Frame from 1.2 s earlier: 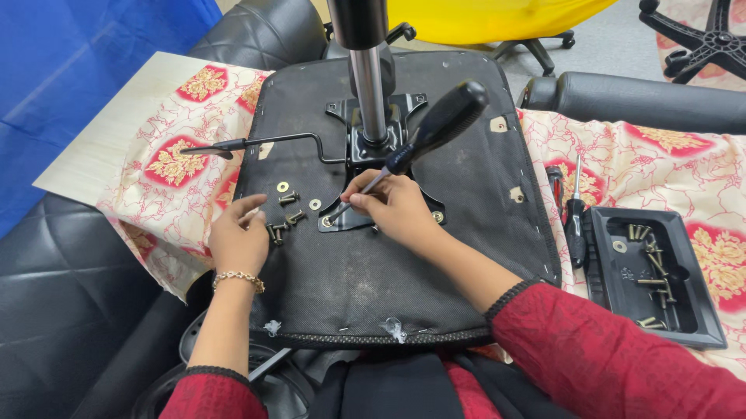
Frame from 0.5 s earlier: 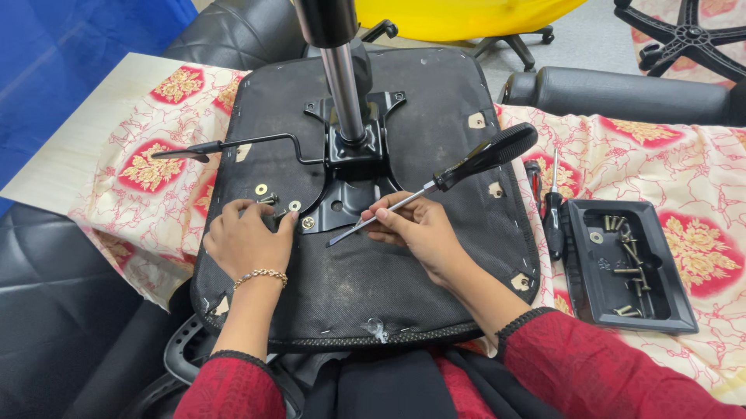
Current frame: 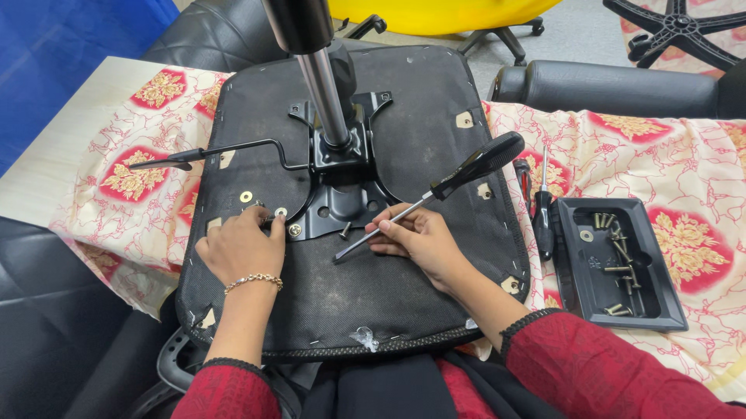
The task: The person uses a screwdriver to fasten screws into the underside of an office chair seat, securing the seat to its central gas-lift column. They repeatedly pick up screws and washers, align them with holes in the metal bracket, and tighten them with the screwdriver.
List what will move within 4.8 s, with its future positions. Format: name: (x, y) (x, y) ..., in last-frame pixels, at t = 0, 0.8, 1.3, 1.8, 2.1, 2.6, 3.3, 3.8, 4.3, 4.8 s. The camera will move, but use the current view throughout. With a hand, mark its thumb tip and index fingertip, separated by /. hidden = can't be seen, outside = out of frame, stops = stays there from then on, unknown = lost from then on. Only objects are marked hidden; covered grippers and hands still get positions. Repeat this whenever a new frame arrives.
black-handled screwdriver: (436, 192) (437, 191) (434, 189) (448, 175) (473, 160) (487, 125) (492, 51) (485, 41) (486, 38) (468, 36)
left hand: (278, 218)/(263, 217) (272, 213)/(272, 216) (309, 202)/(311, 198) (336, 200)/(335, 194) (368, 190)/(371, 184) (404, 129)/(403, 130) (386, 81)/(382, 77) (378, 79)/(383, 77) (381, 80)/(378, 78) (380, 83)/(378, 83)
right hand: (384, 222)/(376, 221) (384, 222)/(378, 223) (388, 221)/(382, 223) (410, 212)/(405, 209) (436, 198)/(432, 194) (447, 156)/(442, 161) (444, 68)/(441, 75) (439, 58)/(432, 66) (441, 50)/(431, 56) (427, 54)/(420, 57)

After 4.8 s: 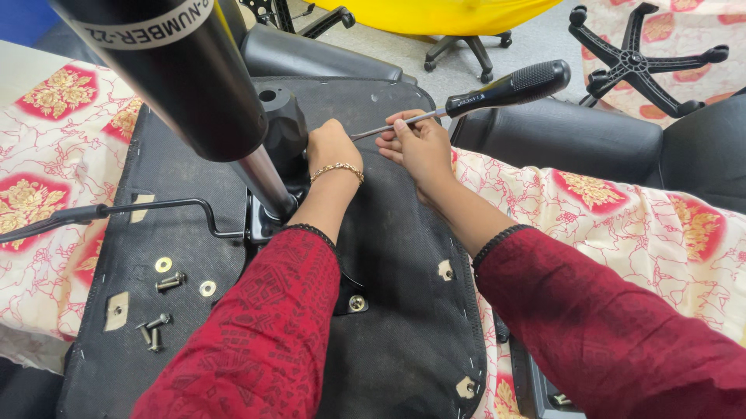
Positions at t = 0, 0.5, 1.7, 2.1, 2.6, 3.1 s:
black-handled screwdriver: (449, 109) (436, 84) (393, 64) (394, 63) (417, 69) (419, 67)
left hand: (340, 139)/(338, 137) (356, 186)/(342, 159) (359, 193)/(346, 165) (359, 191)/(344, 151) (367, 161)/(345, 137) (365, 170)/(349, 156)
right hand: (399, 122)/(391, 122) (386, 111)/(379, 111) (365, 101)/(364, 104) (365, 99)/(364, 102) (379, 102)/(376, 104) (379, 99)/(376, 99)

